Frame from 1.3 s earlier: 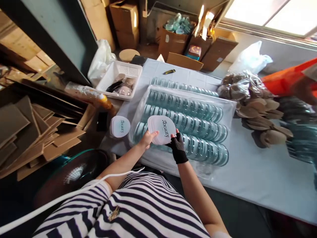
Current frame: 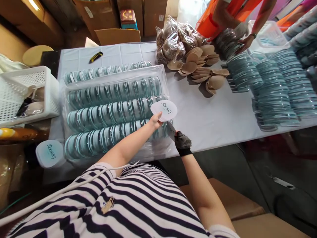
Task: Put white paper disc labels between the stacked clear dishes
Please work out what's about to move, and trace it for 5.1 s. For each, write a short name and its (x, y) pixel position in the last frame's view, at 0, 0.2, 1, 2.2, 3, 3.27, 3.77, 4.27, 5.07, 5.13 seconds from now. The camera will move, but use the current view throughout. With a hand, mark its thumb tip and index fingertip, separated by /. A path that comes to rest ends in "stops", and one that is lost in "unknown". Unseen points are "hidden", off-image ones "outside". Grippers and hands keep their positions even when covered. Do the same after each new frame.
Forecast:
handful of white paper disc labels: (164, 110) (164, 111) (164, 112) (156, 115) (151, 113) (151, 113) (151, 112) (150, 113) (140, 114) (141, 114)
white paper disc label: hidden hidden hidden (166, 116) (162, 131) (161, 131) hidden hidden hidden hidden
left hand: (163, 112)/(163, 110) (163, 112)/(163, 111) (163, 113)/(163, 111) (161, 121)/(161, 119) (150, 114)/(150, 112) (150, 115)/(151, 112) (150, 115)/(151, 112) (150, 115)/(150, 112) (141, 115)/(141, 112) (141, 115)/(141, 113)
right hand: (177, 134)/(177, 134) (176, 133)/(177, 132) (171, 131)/(171, 132) (167, 124)/(171, 119) (165, 138)/(166, 138) (162, 137)/(162, 137) (162, 132)/(161, 134) unknown

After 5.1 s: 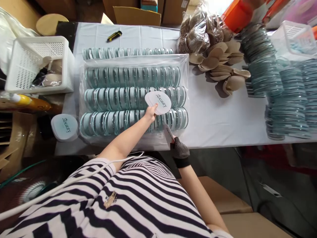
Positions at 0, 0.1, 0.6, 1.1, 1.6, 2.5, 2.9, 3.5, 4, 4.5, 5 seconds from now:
handful of white paper disc labels: (158, 102) (158, 102) (158, 102) (159, 102) (152, 104) (148, 103) (148, 105) (140, 101) stops
white paper disc label: hidden hidden hidden hidden (168, 107) (155, 123) hidden hidden hidden hidden hidden
white paper disc label: hidden hidden hidden hidden hidden hidden hidden (151, 138) (147, 127) (147, 122) hidden
left hand: (158, 103)/(158, 101) (158, 103)/(158, 101) (157, 104)/(157, 101) (159, 105)/(159, 102) (155, 106)/(156, 105) (148, 104)/(148, 102) (147, 107)/(148, 105) (136, 103)/(139, 102) (137, 104)/(139, 103) stops
right hand: (172, 140)/(173, 135) (169, 138)/(169, 133) (165, 129)/(164, 128) (164, 124)/(162, 127) (172, 115)/(173, 113) (154, 128)/(152, 128) (163, 113)/(166, 109) (155, 142)/(159, 141) (149, 129)/(150, 130) (147, 126)/(147, 127) unknown

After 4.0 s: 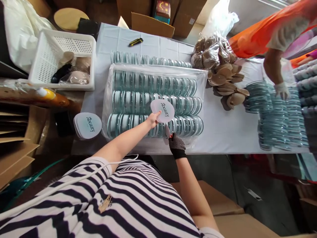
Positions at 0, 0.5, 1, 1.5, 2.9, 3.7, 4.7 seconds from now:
handful of white paper disc labels: (162, 110) (162, 110) (163, 110) (158, 106) (150, 110) (142, 109) (144, 108)
left hand: (161, 111)/(162, 110) (161, 111)/(161, 110) (162, 112)/(163, 111) (158, 109)/(158, 108) (155, 114)/(156, 113) (141, 110)/(141, 106) (144, 110)/(144, 109)

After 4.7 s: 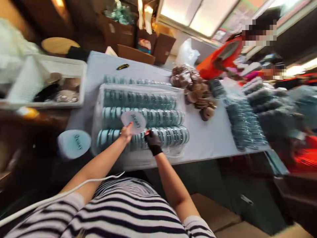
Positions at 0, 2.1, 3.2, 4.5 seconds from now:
handful of white paper disc labels: (134, 122) (121, 125) (107, 122) (107, 121)
left hand: (133, 123)/(133, 122) (126, 127)/(126, 126) (105, 121)/(106, 119) (103, 122)/(106, 120)
right hand: (145, 136)/(143, 136) (134, 131)/(138, 124) unknown

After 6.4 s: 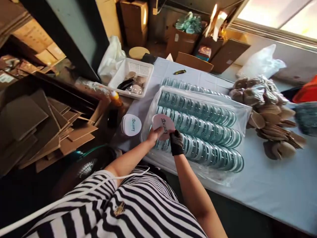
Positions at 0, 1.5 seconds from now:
left hand: (163, 125)/(162, 125) (153, 128)/(152, 124)
right hand: (174, 132)/(172, 131) (151, 142)/(150, 142)

